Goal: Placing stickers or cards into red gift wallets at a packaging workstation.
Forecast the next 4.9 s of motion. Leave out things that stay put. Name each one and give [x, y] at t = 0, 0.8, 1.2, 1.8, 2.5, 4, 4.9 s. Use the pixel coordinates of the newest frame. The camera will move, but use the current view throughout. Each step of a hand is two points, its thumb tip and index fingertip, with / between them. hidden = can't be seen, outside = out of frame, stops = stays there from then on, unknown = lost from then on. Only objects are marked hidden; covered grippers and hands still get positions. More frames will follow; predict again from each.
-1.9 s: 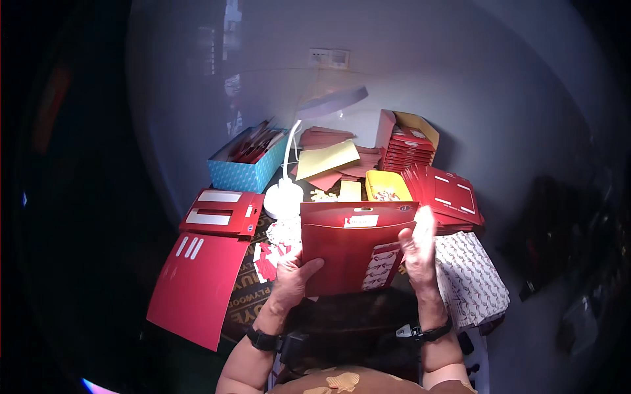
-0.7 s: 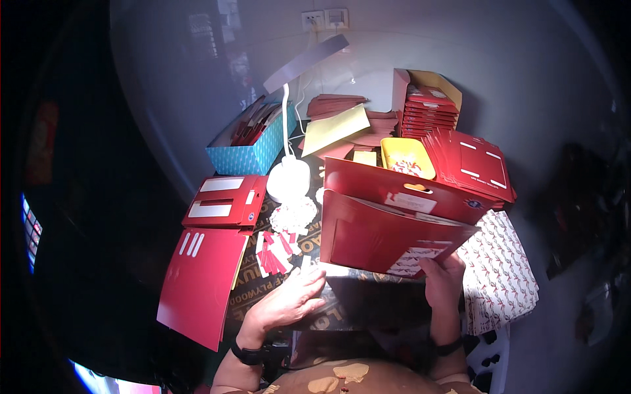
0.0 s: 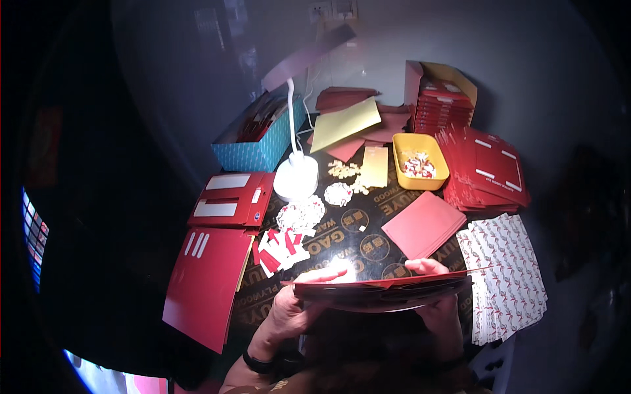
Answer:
red money wallet package with two windows: [380, 293] [376, 298] [386, 299] [392, 307] [387, 308] [385, 318] [376, 303]
left hand: [332, 303]/[336, 277] [335, 310]/[347, 285] [337, 313]/[351, 292] [335, 310]/[352, 292] [335, 309]/[353, 292] [332, 309]/[354, 296] [336, 315]/[349, 294]
right hand: [404, 301]/[418, 264] [405, 322]/[394, 317] [378, 339]/[357, 315] [381, 359]/[368, 334] [419, 369]/[398, 338] [332, 333]/[304, 272] [400, 338]/[386, 310]

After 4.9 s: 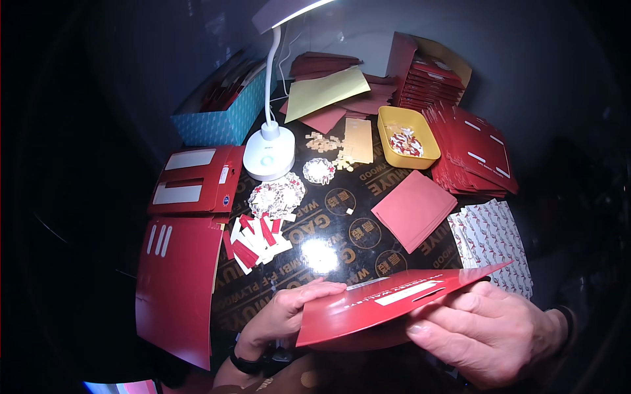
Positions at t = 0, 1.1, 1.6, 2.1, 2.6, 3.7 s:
red money wallet package with two windows: [385, 303] [390, 309] [383, 305] [382, 302] [387, 314] [395, 321]
right hand: [430, 349]/[417, 323] [395, 381]/[361, 335] [442, 340]/[422, 317] [479, 322]/[457, 304] [450, 341]/[442, 318] [461, 329]/[435, 315]

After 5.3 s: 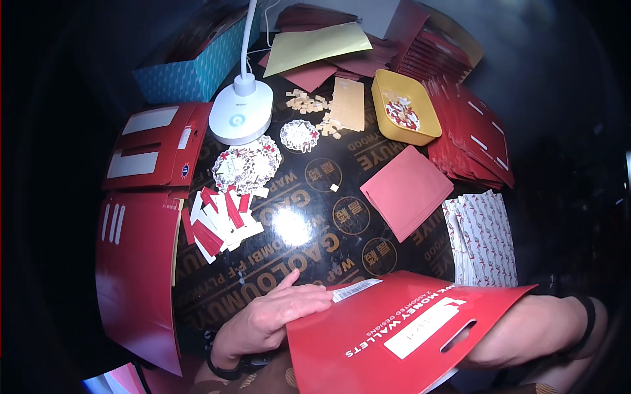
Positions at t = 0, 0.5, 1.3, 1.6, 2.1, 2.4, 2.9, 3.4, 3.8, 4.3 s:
red money wallet package with two windows: [394, 330] [388, 320] [359, 259] [356, 242] [354, 248] stops
left hand: [307, 320]/[330, 302] [311, 321]/[326, 292] [297, 282]/[306, 265] [303, 256]/[314, 237] [329, 289]/[335, 259] [352, 306]/[352, 263] [347, 307]/[356, 265] [347, 306]/[347, 263] stops
right hand: [455, 333]/[436, 319] [457, 353]/[448, 317] [415, 269]/[415, 243] [407, 218]/[407, 206] [493, 346]/[491, 324] [483, 345]/[491, 335] [360, 268]/[369, 235] [354, 275]/[377, 240] [360, 268]/[371, 237] [362, 267]/[371, 237]

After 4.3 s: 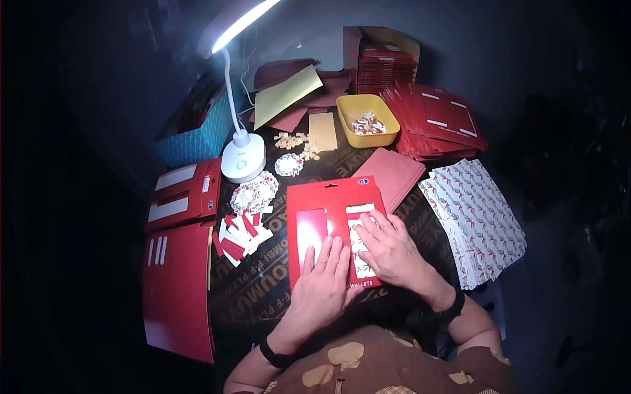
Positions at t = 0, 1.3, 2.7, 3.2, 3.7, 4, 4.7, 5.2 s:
small adhesive square: hidden hidden [326, 158] [330, 160] [302, 226] [304, 242] [303, 248] [309, 252]
left hand: [359, 289]/[344, 251] [363, 283]/[345, 245] [305, 257]/[301, 246] [301, 255]/[298, 247] [288, 245]/[290, 238] [300, 249]/[297, 243] [302, 256]/[300, 248] [306, 258]/[306, 253]
right hand: [360, 255]/[359, 227] [356, 244]/[354, 220] [327, 156]/[328, 156] [331, 156]/[334, 160] [304, 223]/[305, 229] [307, 238]/[306, 244] [313, 246]/[312, 248] [316, 255]/[314, 253]

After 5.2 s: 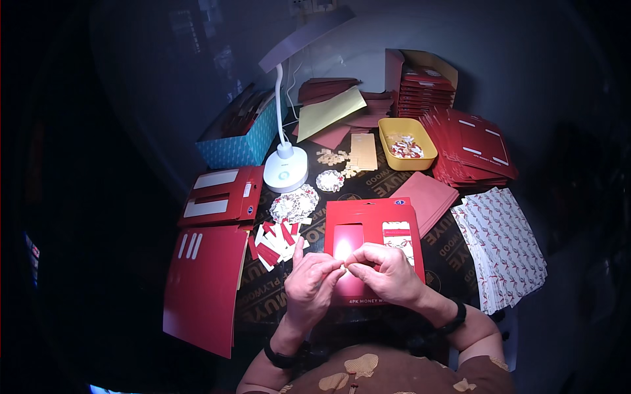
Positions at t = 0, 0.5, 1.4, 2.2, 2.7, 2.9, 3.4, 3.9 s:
small adhesive square: [343, 264] [343, 266] [347, 270] [346, 271] [347, 281] [352, 286] [363, 296] [397, 285]
left hand: [339, 269]/[341, 265] [338, 269]/[342, 265] [343, 275]/[341, 273] [341, 273]/[339, 270] [345, 283]/[334, 279] [347, 287]/[336, 282] [353, 308]/[348, 289] [368, 300]/[357, 277]
right hand: [350, 268]/[348, 266] [349, 272]/[352, 268] [352, 271]/[351, 273] [356, 262]/[352, 269] [365, 276]/[360, 279] [359, 288]/[356, 284] [366, 295]/[367, 297] [397, 291]/[406, 292]

